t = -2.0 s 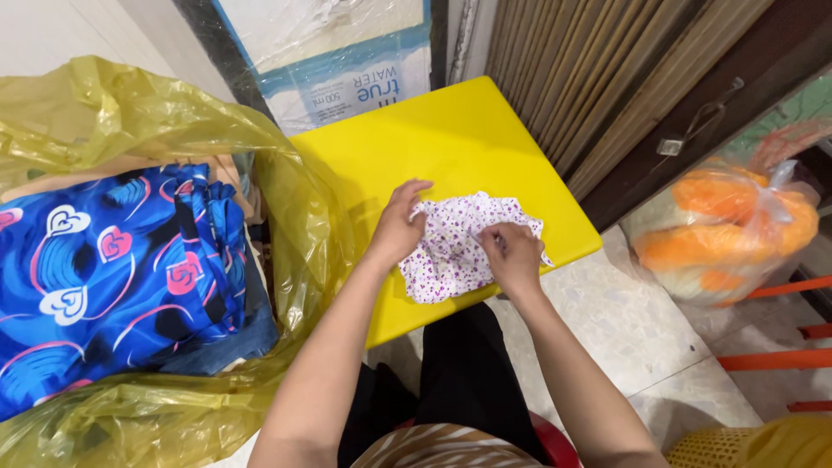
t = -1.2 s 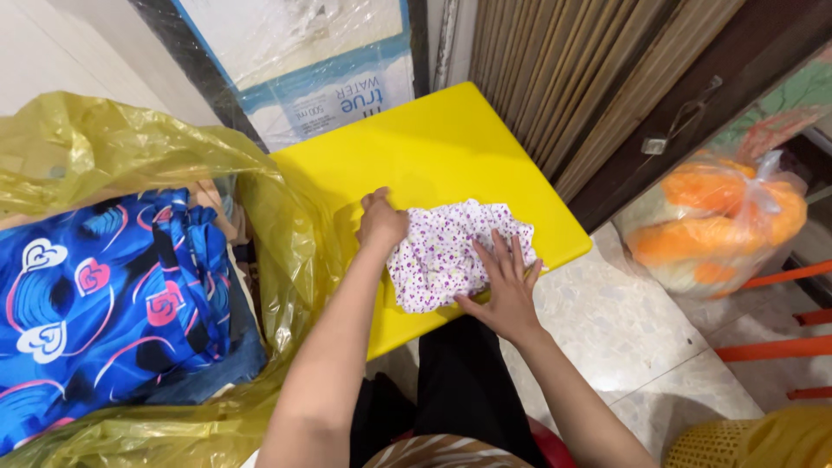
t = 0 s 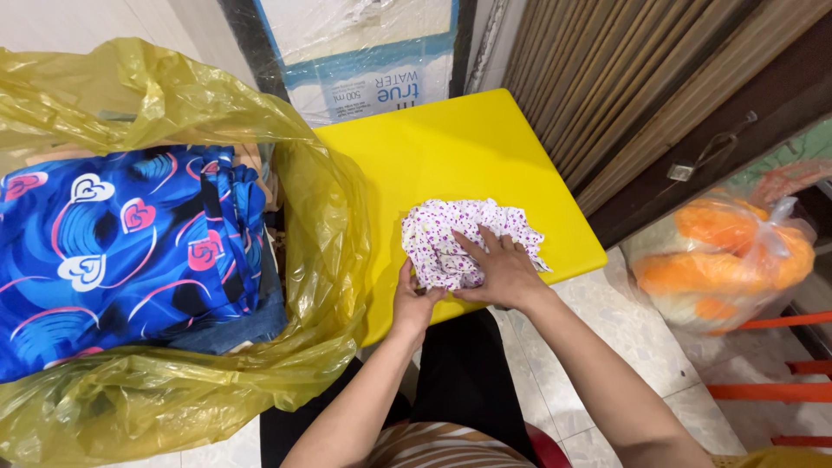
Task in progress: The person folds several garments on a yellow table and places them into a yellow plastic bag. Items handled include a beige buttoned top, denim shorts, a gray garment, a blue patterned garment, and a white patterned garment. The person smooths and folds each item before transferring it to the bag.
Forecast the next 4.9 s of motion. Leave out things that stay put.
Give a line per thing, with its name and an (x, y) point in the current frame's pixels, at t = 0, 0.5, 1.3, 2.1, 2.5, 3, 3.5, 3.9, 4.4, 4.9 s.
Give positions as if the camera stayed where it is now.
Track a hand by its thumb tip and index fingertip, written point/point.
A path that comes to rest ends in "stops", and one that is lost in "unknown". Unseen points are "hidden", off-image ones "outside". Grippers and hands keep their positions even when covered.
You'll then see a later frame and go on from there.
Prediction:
left hand: (444, 288)/(413, 255) (418, 270)/(409, 250) (424, 271)/(414, 254) (413, 281)/(410, 263) (389, 261)/(393, 243) (389, 269)/(369, 250) (382, 264)/(371, 246) (400, 269)/(377, 239) (399, 267)/(392, 260) (394, 267)/(391, 261)
right hand: (461, 294)/(456, 236) (465, 269)/(455, 237) (444, 287)/(452, 234) (488, 202)/(501, 190) (514, 158)/(504, 165) (437, 260)/(438, 225) (411, 255)/(407, 242) (438, 237)/(428, 236) (426, 245)/(427, 240) (537, 153)/(532, 153)

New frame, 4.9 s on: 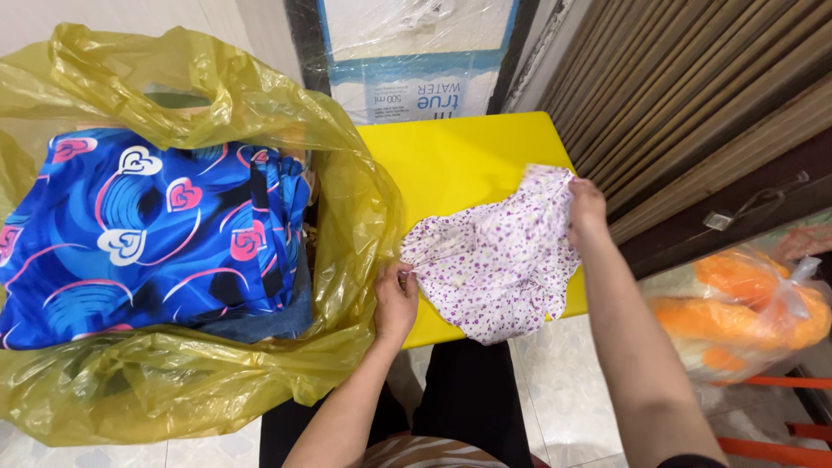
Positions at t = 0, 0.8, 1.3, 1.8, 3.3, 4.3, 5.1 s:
white garment with purple floral print: (497, 260) (492, 263) (492, 262) (498, 261) (471, 257) (480, 248) (463, 245)
left hand: (412, 275)/(409, 269) (413, 278)/(403, 248) (421, 285)/(424, 266) (430, 300)/(434, 258) (382, 224)/(374, 190) (410, 191)/(377, 158) (444, 296)/(423, 270)
right hand: (569, 181)/(564, 180) (566, 253)/(576, 225) (557, 230)/(573, 212) (528, 317)/(565, 284) (532, 287)/(565, 259) (624, 292)/(626, 283) (535, 282)/(550, 269)

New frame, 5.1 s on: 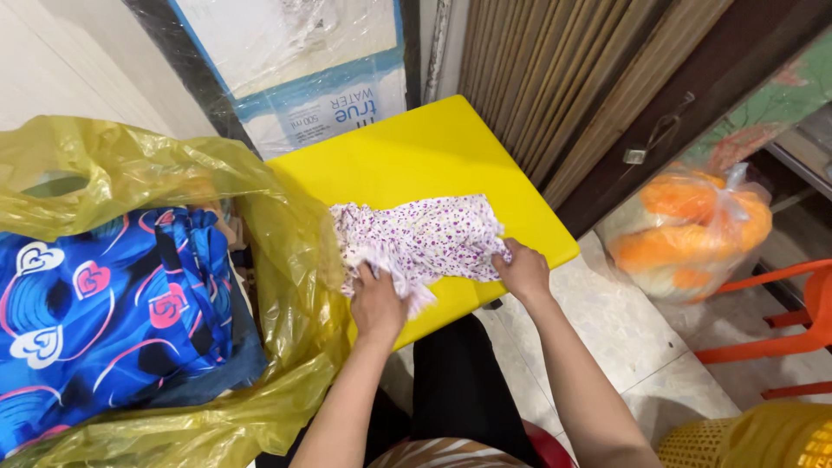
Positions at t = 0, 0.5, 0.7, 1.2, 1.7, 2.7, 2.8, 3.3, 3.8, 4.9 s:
white garment with purple floral print: (419, 242) (431, 178) (439, 218) (405, 246) (411, 275) (388, 264) (390, 271) (395, 257) (411, 205) (405, 240)
left hand: (411, 297)/(385, 276) (426, 240)/(412, 234) (403, 313)/(405, 304) (361, 328)/(369, 306) (388, 336)/(392, 296) (249, 337)/(208, 294) (251, 344)/(218, 302) (288, 309)/(273, 274) (306, 289)/(301, 259) (288, 354)/(296, 337)
right hand: (496, 257)/(507, 241) (458, 287)/(474, 272) (419, 354)/(419, 333) (456, 292)/(454, 225) (461, 283)/(453, 251) (476, 265)/(481, 255) (478, 278)/(485, 271) (438, 263)/(429, 216) (494, 171)/(499, 141) (542, 233)/(550, 218)

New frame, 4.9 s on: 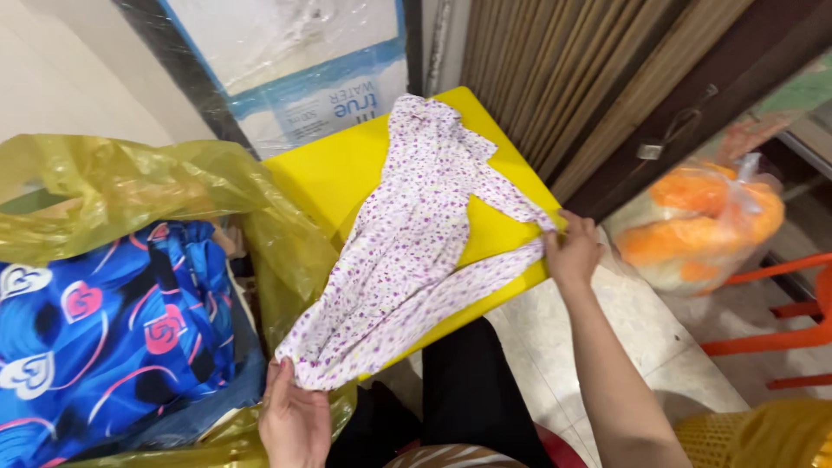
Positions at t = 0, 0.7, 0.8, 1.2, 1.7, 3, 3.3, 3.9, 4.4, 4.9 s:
white garment with purple floral print: (410, 241) (410, 259) (415, 263) (394, 272) (395, 272) (423, 278) (417, 279) (420, 275) (433, 275) (430, 277)
left hand: (292, 363)/(300, 345) (315, 384)/(312, 354) (342, 387)/(336, 358) (293, 389)/(300, 365) (278, 383)/(286, 354) (311, 387)/(315, 366) (295, 370)/(311, 351) (324, 372)/(331, 351) (345, 419)/(352, 409) (330, 426)/(337, 418)
right hand: (551, 230)/(558, 215) (513, 219)/(542, 189) (499, 217)/(519, 184) (462, 183)/(472, 150) (553, 130)/(555, 126) (475, 320)/(470, 302) (456, 283)/(455, 280) (457, 276)/(459, 271) (483, 326)/(483, 316) (460, 349)/(461, 345)

